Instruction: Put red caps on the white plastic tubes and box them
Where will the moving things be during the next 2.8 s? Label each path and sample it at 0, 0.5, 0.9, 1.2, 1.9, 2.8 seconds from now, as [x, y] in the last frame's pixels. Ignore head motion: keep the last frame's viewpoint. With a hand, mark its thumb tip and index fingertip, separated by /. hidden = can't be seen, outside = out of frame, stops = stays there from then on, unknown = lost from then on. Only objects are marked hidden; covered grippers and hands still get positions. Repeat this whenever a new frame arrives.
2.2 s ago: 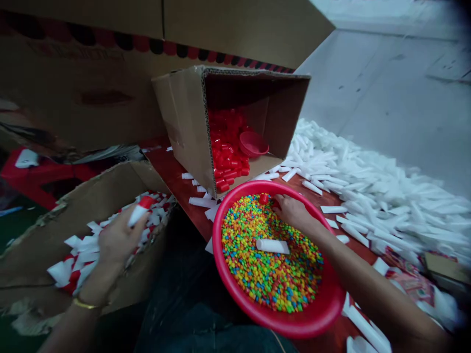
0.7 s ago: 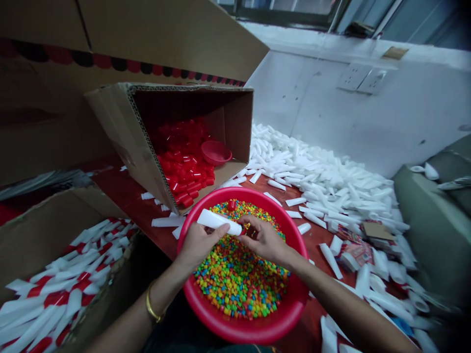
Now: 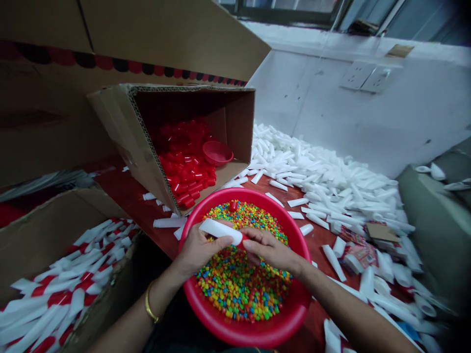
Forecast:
white plastic tube: [221, 231] [230, 235] [240, 249] [164, 235] hidden hidden
red cap: [244, 241] [252, 236] [251, 243] [182, 218] hidden hidden
red cap: [233, 206] [233, 206] [233, 206] [232, 206] [251, 220] [246, 228]
left hand: [234, 240]/[234, 228] [227, 228]/[231, 224] [240, 263]/[239, 246] [161, 245]/[160, 231] [189, 258]/[189, 254] [224, 244]/[229, 228]
right hand: [243, 239]/[238, 247] [254, 233]/[246, 231] [242, 225]/[250, 247] [232, 204]/[240, 213] [249, 223]/[249, 218] [242, 236]/[237, 222]

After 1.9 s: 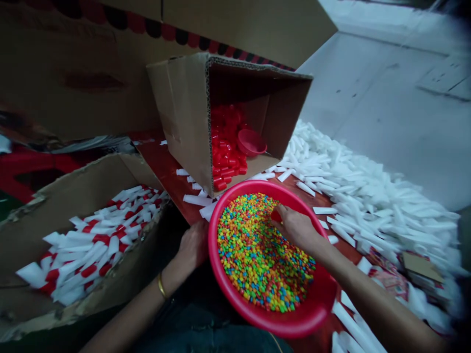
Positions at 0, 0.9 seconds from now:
left hand: [213, 236]/[212, 232] [254, 232]/[259, 218]
right hand: [275, 219]/[275, 213] [272, 229]/[268, 214]

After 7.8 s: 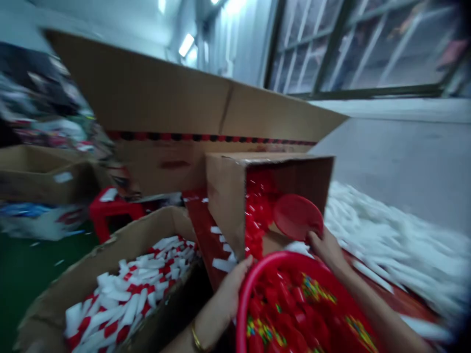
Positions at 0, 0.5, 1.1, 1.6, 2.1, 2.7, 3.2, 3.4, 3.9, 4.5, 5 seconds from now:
small pink plastic scoop basket: [297, 217] [283, 209] stops
red basin of colorful beads: [309, 319] [317, 345] outside stops
white plastic tube: hidden hidden hidden [229, 291] [228, 286] [282, 302] [277, 298] [282, 305] [288, 317] [287, 318] [285, 332]
red cap: hidden hidden hidden hidden hidden [308, 311] [296, 307] [313, 309] [315, 322] [313, 324] [308, 335]

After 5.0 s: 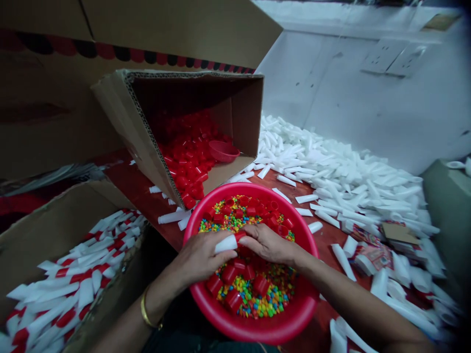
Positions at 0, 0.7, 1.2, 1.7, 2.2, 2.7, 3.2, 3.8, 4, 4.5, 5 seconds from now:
white plastic tube: [224, 245] [229, 252] [215, 244] hidden hidden hidden hidden hidden hidden hidden hidden
red cap: [241, 239] [240, 248] [230, 236] hidden hidden hidden hidden hidden hidden hidden hidden
white plastic tube: hidden hidden [166, 221] [166, 221] [164, 213] [163, 202] [195, 238] [219, 243] [226, 244] [217, 246] hidden
red cap: hidden hidden hidden hidden hidden [237, 230] [244, 225] [239, 238] [244, 240] [238, 234] hidden
left hand: [234, 252]/[236, 240] [225, 253]/[228, 242] [221, 248]/[220, 228] [69, 266]/[61, 266] [178, 209]/[167, 220] [173, 204]/[170, 213] [197, 240]/[199, 221] [223, 248]/[229, 233] [228, 246]/[234, 231] [227, 249]/[229, 229] unknown
right hand: [238, 240]/[241, 245] [233, 237]/[240, 260] [228, 217]/[237, 244] [226, 254]/[226, 245] [242, 229]/[238, 225] [233, 241]/[228, 229] [238, 234]/[236, 220] [238, 247]/[233, 234] [242, 222]/[248, 250] [237, 228]/[247, 239] [243, 251]/[238, 252]

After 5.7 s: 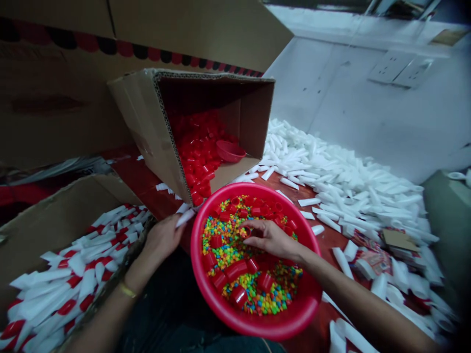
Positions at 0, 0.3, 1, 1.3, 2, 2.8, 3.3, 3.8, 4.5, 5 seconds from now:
white plastic tube: [185, 218] [212, 229] [232, 241] [231, 239] [85, 254] hidden hidden hidden hidden hidden
red cap: [247, 230] [250, 227] [249, 236] [245, 233] [98, 239] hidden hidden hidden hidden hidden
white plastic tube: hidden hidden [183, 225] [183, 225] [183, 225] [186, 226] [167, 219] [237, 210] [265, 222] [246, 228]
red cap: hidden hidden hidden hidden hidden [249, 222] [251, 221] [248, 229] [269, 230] [259, 228]
left hand: [183, 223]/[183, 221] [207, 237]/[212, 219] [233, 248]/[239, 232] [234, 246]/[238, 230] [99, 250]/[95, 248] [185, 228]/[188, 219] [177, 204]/[173, 203] [235, 198]/[231, 197] [241, 222]/[248, 220] [242, 238]/[246, 230]
right hand: [244, 241]/[239, 230] [247, 238]/[244, 224] [245, 239]/[246, 243] [247, 230]/[247, 241] [244, 216]/[242, 210] [248, 234]/[245, 222] [248, 231]/[247, 220] [244, 238]/[242, 227] [269, 230]/[257, 230] [256, 232]/[253, 234]

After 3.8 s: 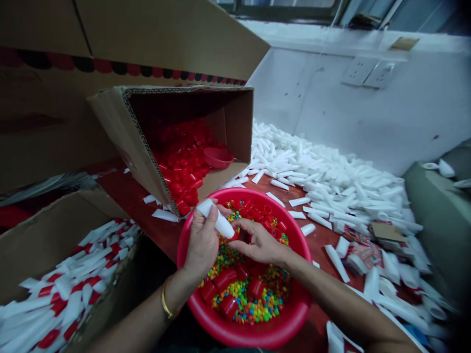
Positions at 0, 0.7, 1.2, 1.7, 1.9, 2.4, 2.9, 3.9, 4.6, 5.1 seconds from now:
white plastic tube: [216, 218] [238, 228] [230, 235] [220, 238] [117, 244] hidden hidden hidden hidden hidden
red cap: [235, 235] [253, 234] [245, 234] [238, 234] [133, 228] hidden hidden hidden hidden hidden
white plastic tube: [166, 215] [166, 215] [166, 215] [166, 215] [166, 215] [166, 215] [169, 216] [224, 241] [225, 246] [213, 241]
red cap: hidden hidden hidden hidden hidden [241, 256] [232, 240] [241, 233] [239, 242] [226, 233]
left hand: [216, 205]/[214, 204] [220, 230]/[230, 227] [229, 245]/[233, 237] [220, 244]/[220, 230] [122, 248]/[117, 237] [154, 234]/[155, 222] [174, 222]/[176, 217] [227, 245]/[230, 228] [229, 250]/[232, 234] [214, 246]/[213, 226]
right hand: [230, 245]/[228, 234] [251, 235]/[242, 236] [241, 238]/[240, 240] [239, 220]/[245, 242] [238, 244]/[239, 243] [241, 263]/[245, 258] [233, 246]/[230, 235] [240, 242]/[234, 229] [236, 230]/[242, 248] [230, 232]/[233, 251]

